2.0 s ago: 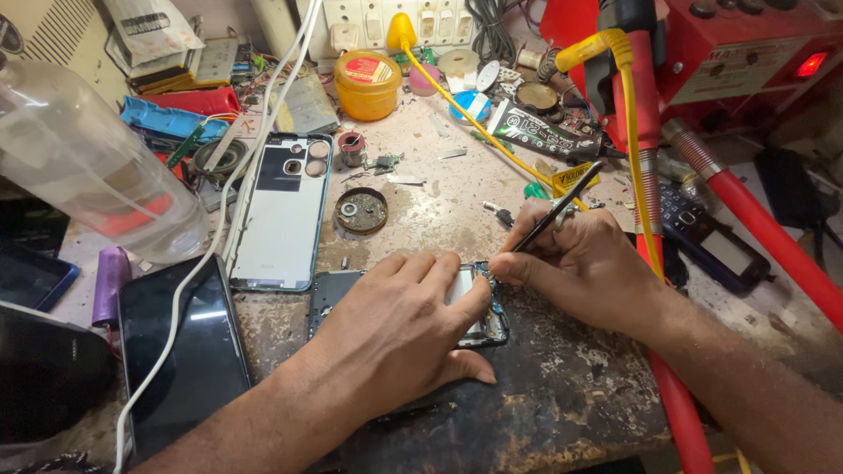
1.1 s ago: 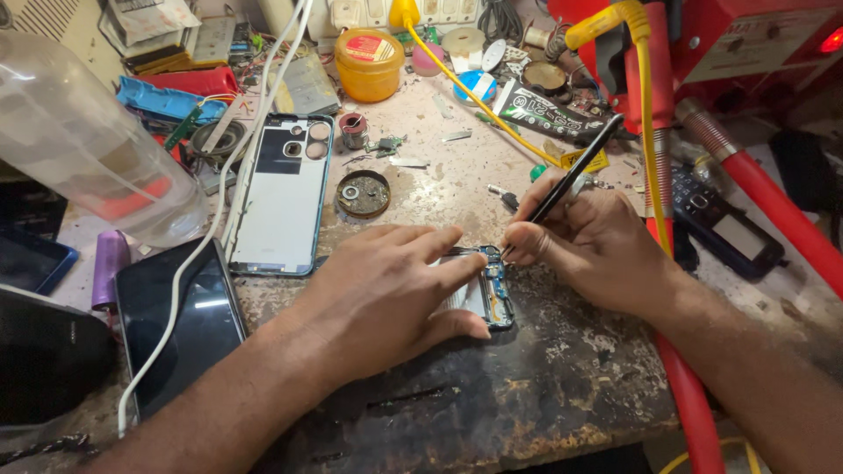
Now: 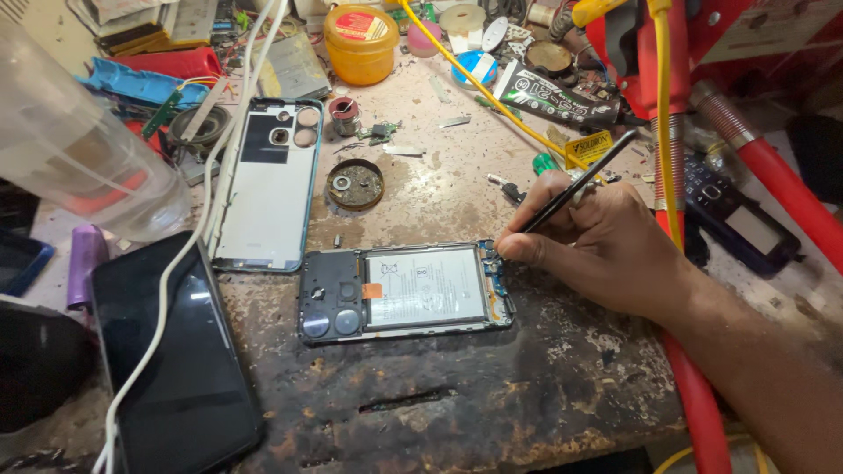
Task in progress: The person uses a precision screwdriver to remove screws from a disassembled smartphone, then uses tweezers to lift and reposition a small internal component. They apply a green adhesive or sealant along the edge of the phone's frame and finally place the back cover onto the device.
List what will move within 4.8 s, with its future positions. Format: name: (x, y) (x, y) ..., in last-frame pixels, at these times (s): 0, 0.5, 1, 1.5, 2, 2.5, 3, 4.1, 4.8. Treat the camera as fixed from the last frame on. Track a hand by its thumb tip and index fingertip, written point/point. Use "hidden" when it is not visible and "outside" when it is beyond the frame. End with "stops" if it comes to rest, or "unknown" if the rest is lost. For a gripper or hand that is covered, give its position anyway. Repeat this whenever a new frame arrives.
left hand: outside outside (467, 272)/(480, 256) (473, 284)/(473, 273) (457, 293)/(468, 273) (473, 284)/(469, 276) (474, 282)/(472, 272) (471, 279)/(479, 267) (463, 277)/(479, 258)

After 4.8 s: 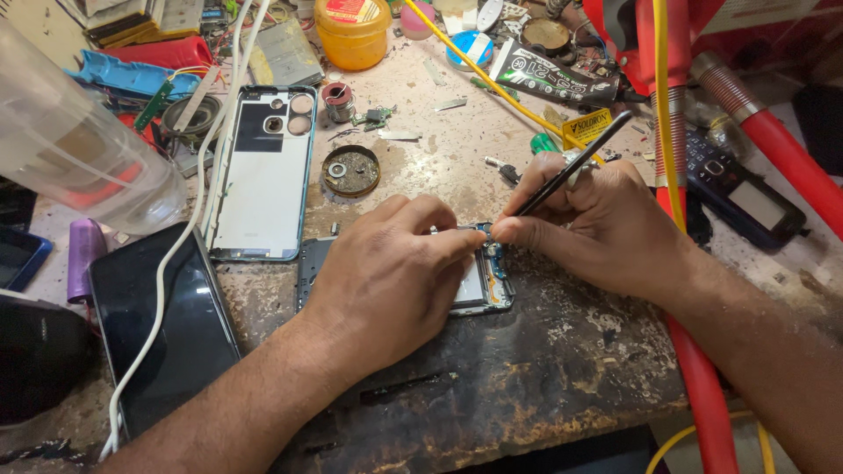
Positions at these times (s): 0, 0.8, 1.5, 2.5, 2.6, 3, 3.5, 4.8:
left hand: (463, 263)/(479, 243) (470, 266)/(469, 255) (451, 278)/(471, 243) (450, 277)/(468, 243) (451, 276)/(470, 242) (451, 273)/(470, 242) (472, 270)/(473, 246) (467, 262)/(472, 246)

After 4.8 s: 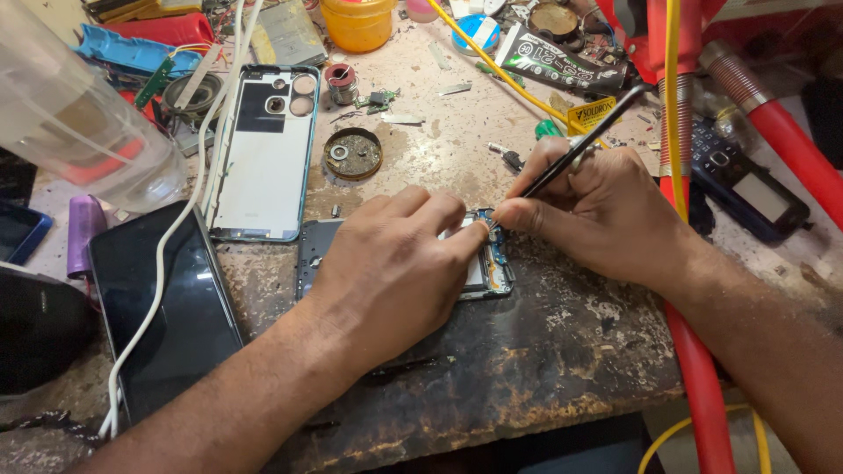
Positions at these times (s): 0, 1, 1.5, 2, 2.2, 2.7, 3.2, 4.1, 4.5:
left hand: (467, 250)/(473, 234) (462, 242)/(470, 221) (479, 219)/(471, 208) (484, 224)/(470, 211) (481, 227)/(469, 211) stops

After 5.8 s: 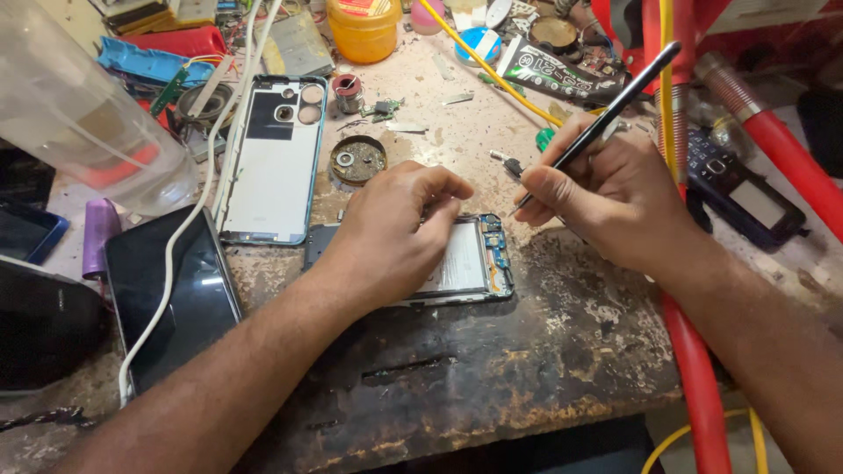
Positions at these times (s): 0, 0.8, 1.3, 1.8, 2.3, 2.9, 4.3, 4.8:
black metal tweezers: (599, 125) (580, 135) (575, 158) (565, 157) (621, 101) (499, 137) (517, 137) (517, 137)
small black plastic phone speaker cover: (514, 169) (514, 169) (514, 169) (514, 169) (514, 169) (514, 169) (564, 199) (568, 201)
left hand: (456, 205)/(466, 200) (451, 238)/(460, 223) (440, 236)/(476, 218) (448, 240)/(479, 230) (493, 288)/(478, 228) (496, 327)/(482, 212) (492, 325)/(461, 214) (482, 320)/(453, 212)
right hand: (530, 180)/(535, 173) (523, 194)/(525, 182) (517, 215)/(518, 203) (522, 213)/(524, 201) (576, 139)/(569, 149) (527, 141)/(548, 133) (566, 197)/(554, 168) (557, 201)/(563, 173)

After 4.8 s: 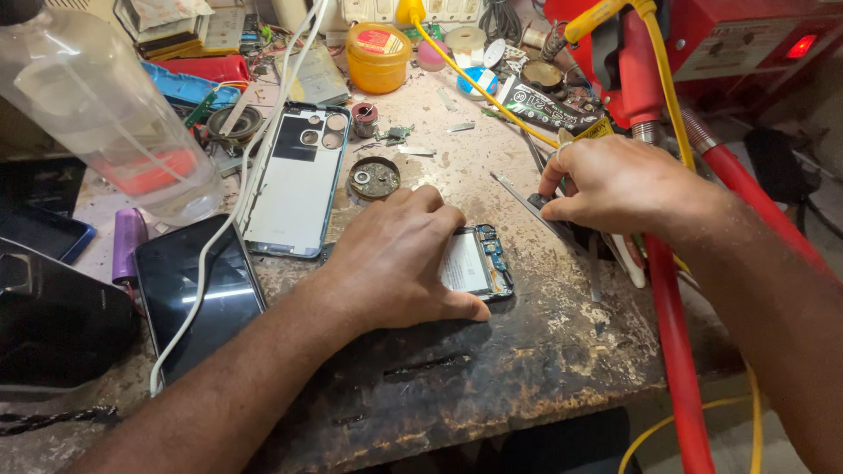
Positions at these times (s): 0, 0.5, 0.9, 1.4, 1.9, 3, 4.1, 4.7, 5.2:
small black plastic phone speaker cover: (558, 217) (556, 229) (543, 217) (482, 206) (483, 216) (489, 211) (511, 234) (506, 258) (501, 263)
left hand: (482, 328)/(452, 228) (486, 328)/(462, 221) (492, 270)/(455, 218) (452, 176)/(469, 172) (462, 183)/(470, 184) (460, 184)/(464, 187) (451, 222)/(452, 223) (458, 223)/(459, 217) (466, 230)/(457, 221)
right hand: (545, 220)/(550, 194) (538, 218)/(547, 200) (539, 224)/(540, 200) (519, 217)/(530, 223) (514, 236)/(516, 234) (547, 149)/(549, 174) (507, 209)/(492, 194) (502, 222)/(492, 218) (492, 225)/(483, 222)

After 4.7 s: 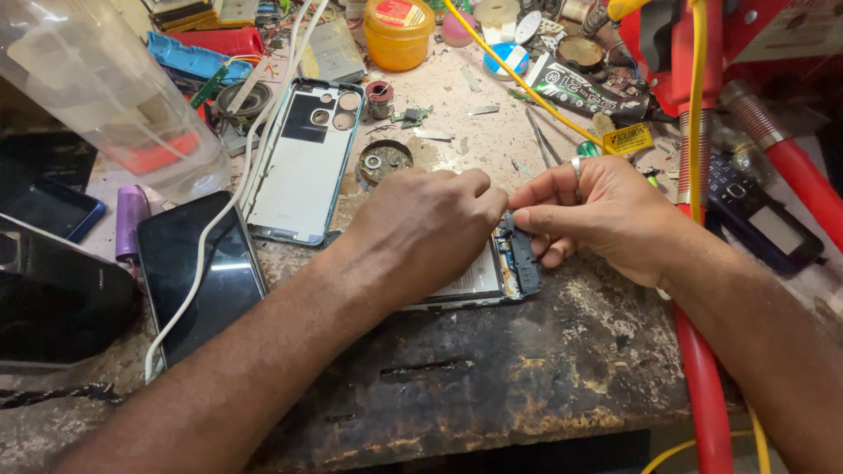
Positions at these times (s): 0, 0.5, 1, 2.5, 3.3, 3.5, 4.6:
left hand: (475, 215)/(476, 209) (483, 224)/(475, 213) (485, 226)/(476, 214) (486, 231)/(479, 214) (495, 340)/(491, 212) (493, 336)/(480, 219) (490, 229)/(484, 222)
right hand: (524, 216)/(514, 211) (513, 218)/(504, 215) (514, 218)/(507, 219) (517, 250)/(507, 223) (517, 254)/(507, 223) (521, 253)/(506, 224) (524, 254)/(510, 224)

